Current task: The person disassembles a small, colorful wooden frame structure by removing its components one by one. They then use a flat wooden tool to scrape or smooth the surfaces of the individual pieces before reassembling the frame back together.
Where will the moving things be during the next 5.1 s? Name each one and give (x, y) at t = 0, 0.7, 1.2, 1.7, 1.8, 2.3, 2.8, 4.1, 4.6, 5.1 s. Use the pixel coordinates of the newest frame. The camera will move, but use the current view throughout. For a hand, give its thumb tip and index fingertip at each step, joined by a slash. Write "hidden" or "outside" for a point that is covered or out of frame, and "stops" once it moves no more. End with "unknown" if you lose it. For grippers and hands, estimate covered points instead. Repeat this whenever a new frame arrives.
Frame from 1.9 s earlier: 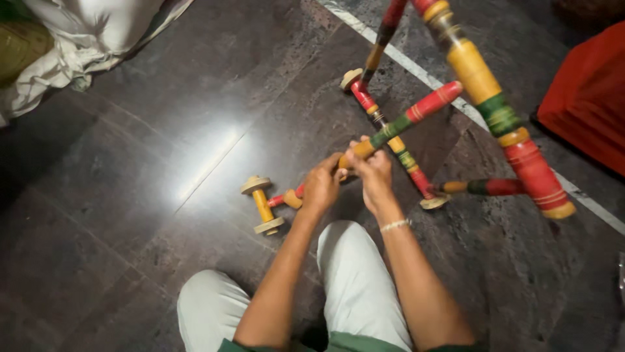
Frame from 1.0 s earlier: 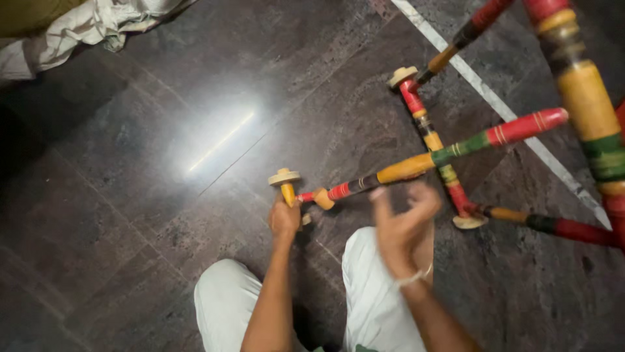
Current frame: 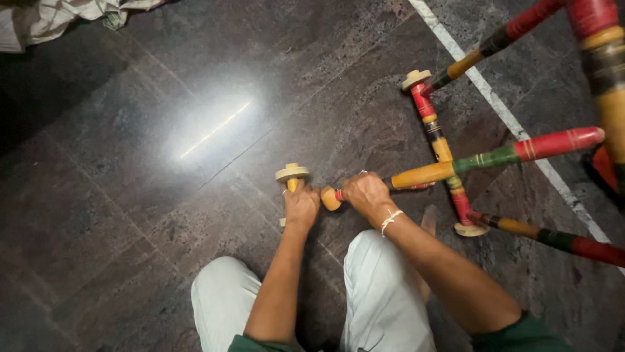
long striped wooden spindle: (422, 175) (427, 170) (428, 171) (426, 172) (425, 174) (424, 170) (459, 146) (442, 159) stops
small yellow wooden connector block: (330, 198) (332, 194) (330, 192) (329, 193) (329, 195) (327, 192) (337, 177) (334, 188) (333, 187) hidden
striped rod with two-wheel yellow axle: (309, 197) (309, 194) (310, 192) (309, 193) (309, 194) (309, 191) (312, 184) (288, 182) (288, 176) (288, 176)
left hand: (315, 193)/(315, 193) (317, 194)/(316, 194) (317, 193)/(316, 193) (319, 193)/(316, 192) (317, 195)/(315, 193) (317, 196)/(313, 196) (305, 193)/(301, 187) (282, 198)/(276, 198) (306, 203)/(295, 180) (354, 188)/(345, 169)
right hand: (351, 188)/(354, 188) (355, 187)/(356, 188) (354, 185)/(356, 186) (356, 186)/(357, 186) (355, 184)/(356, 184) (353, 186)/(354, 186) (373, 164)/(372, 163) (364, 177)/(364, 177) (361, 177)/(363, 177) (374, 173)/(375, 169)

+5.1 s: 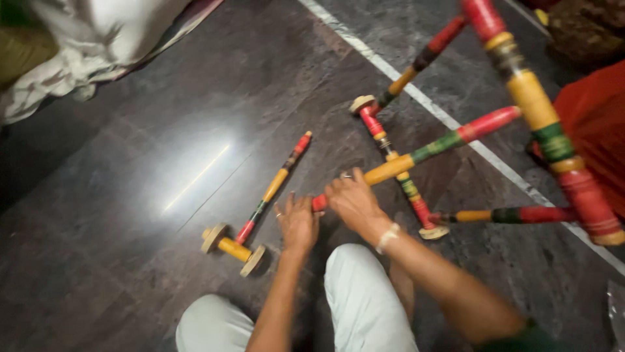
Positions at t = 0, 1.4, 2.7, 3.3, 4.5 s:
long striped wooden spindle: (388, 170) (384, 166) (308, 215) (306, 212) (306, 194)
small yellow wooden connector block: hidden (295, 215) (266, 288) (262, 286) (305, 310)
rectangular striped wooden frame with wheels: (466, 139) (454, 143) (481, 138) (429, 169) (413, 181)
left hand: (321, 213)/(310, 196) (377, 174)/(375, 164) (314, 221)/(306, 209) (313, 218)/(305, 204) (327, 193)/(317, 191)
right hand: (332, 196)/(332, 192) (505, 140)/(522, 127) (546, 132)/(557, 126) (482, 195)/(485, 198) (338, 259)/(337, 240)

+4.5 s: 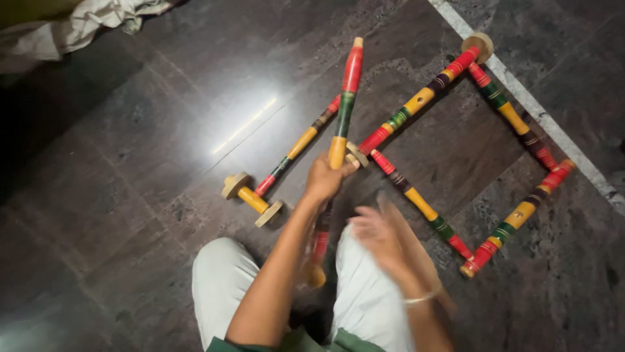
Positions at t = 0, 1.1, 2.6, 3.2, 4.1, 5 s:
long striped wooden spindle: (335, 161) (268, 151) (205, 163) (183, 164) (163, 200) (264, 253)
small yellow wooden connector block: (314, 277) (356, 336) (346, 290) (323, 297) (283, 326) hidden
flat wooden paddle tool: (420, 252) (420, 252) (419, 260) (427, 275) (367, 257) (329, 269)
left hand: (357, 163)/(348, 160) (278, 121)/(279, 132) (191, 130)/(202, 134) (126, 148)/(185, 125) (142, 165)/(178, 161) (300, 236)/(279, 214)
right hand: (361, 234)/(364, 214) (339, 334)/(337, 303) (426, 275)/(442, 266) (419, 315)/(430, 314) (356, 325)/(353, 302) (332, 300)/(333, 311)

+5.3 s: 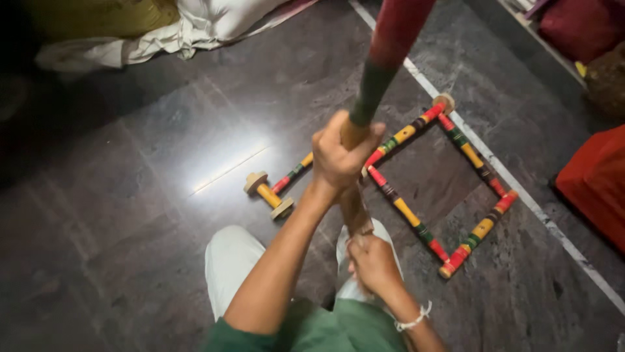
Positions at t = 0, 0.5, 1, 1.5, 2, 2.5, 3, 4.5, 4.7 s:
long striped wooden spindle: (352, 142) (294, 107) (251, 110) (290, 144) (313, 140) (320, 141) (300, 145) (254, 144) (270, 130)
small yellow wooden connector block: hidden (343, 190) (361, 184) (361, 182) (346, 178) (346, 170) (340, 187) (375, 197) (365, 206)
flat wooden paddle tool: (355, 210) (389, 169) (412, 176) (372, 165) (362, 160) (362, 146) (351, 182) (416, 162) (395, 177)
left hand: (382, 120)/(364, 120) (303, 74)/(298, 81) (230, 86)/(241, 94) (272, 110)/(275, 124) (329, 112)/(324, 130) (338, 116)/(327, 132) (310, 106)/(306, 128) (224, 122)/(241, 121) (235, 113)/(256, 103)
right hand: (352, 240)/(350, 254) (375, 236)/(369, 248) (385, 245)/(376, 252) (362, 223)/(361, 224) (358, 222)/(357, 229) (355, 223)/(355, 227) (352, 236)/(346, 237) (380, 206)/(378, 200) (369, 216)/(362, 211)

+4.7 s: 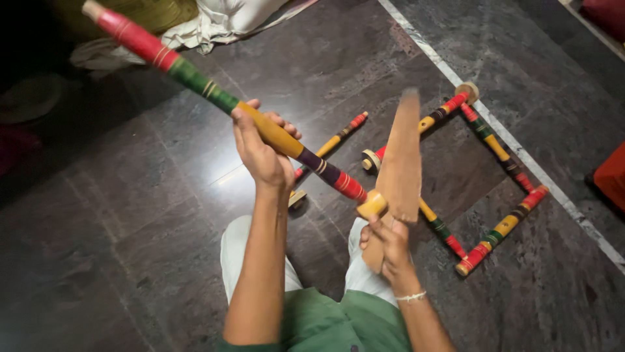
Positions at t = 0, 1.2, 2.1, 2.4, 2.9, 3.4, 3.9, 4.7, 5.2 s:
long striped wooden spindle: (269, 130) (291, 137) (325, 129) (339, 136) (309, 124) (251, 132) (232, 152) (235, 178) (227, 183)
small yellow wooden connector block: (371, 205) (340, 223) (327, 202) (331, 202) (299, 207) (269, 211) (269, 211) (269, 211) (274, 194)
flat wooden paddle tool: (400, 176) (392, 189) (358, 211) (361, 211) (376, 188) (431, 235) (429, 244) (425, 223) (425, 223)
left hand: (233, 115)/(256, 104) (263, 102)/(288, 106) (317, 111)/(341, 124) (333, 121)/(355, 131) (294, 113)/(326, 113) (198, 110)/(241, 117) (193, 137)/(222, 139) (203, 175)/(222, 172) (199, 182)/(215, 180)
right hand: (372, 215)/(366, 210) (374, 245)/(367, 249) (356, 256)/(362, 275) (360, 256)/(359, 264) (365, 246)/(359, 254) (431, 278)/(445, 264) (413, 285)/(431, 285) (341, 221)/(343, 215) (269, 212)/(265, 205)

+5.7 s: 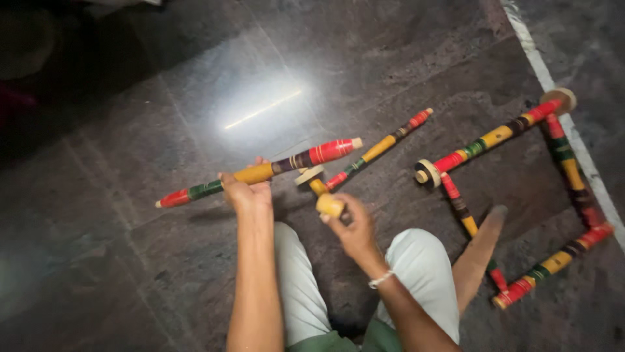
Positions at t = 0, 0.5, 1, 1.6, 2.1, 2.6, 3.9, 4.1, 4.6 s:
long striped wooden spindle: (252, 175) (269, 162) (271, 144) (287, 135) (290, 130) (288, 124) (278, 102) stops
small yellow wooden connector block: (330, 205) (390, 192) (350, 137) (323, 134) (351, 100) (365, 76) (362, 63) (362, 63) (362, 45)
left hand: (220, 175)/(236, 171) (235, 162)/(251, 156) (246, 149)/(259, 147) (274, 144)/(281, 145) (280, 141)/(291, 148) (285, 137)/(298, 143) (286, 151)/(288, 161) (291, 168)/(288, 176) (289, 185)/(279, 183)
right hand: (326, 217)/(335, 197) (377, 207)/(396, 183) (349, 145)/(355, 133) (325, 137)/(333, 134) (352, 107)/(361, 100) (371, 87)/(379, 76) (386, 90)/(395, 74) (389, 126)/(403, 118) (376, 68)/(375, 33)

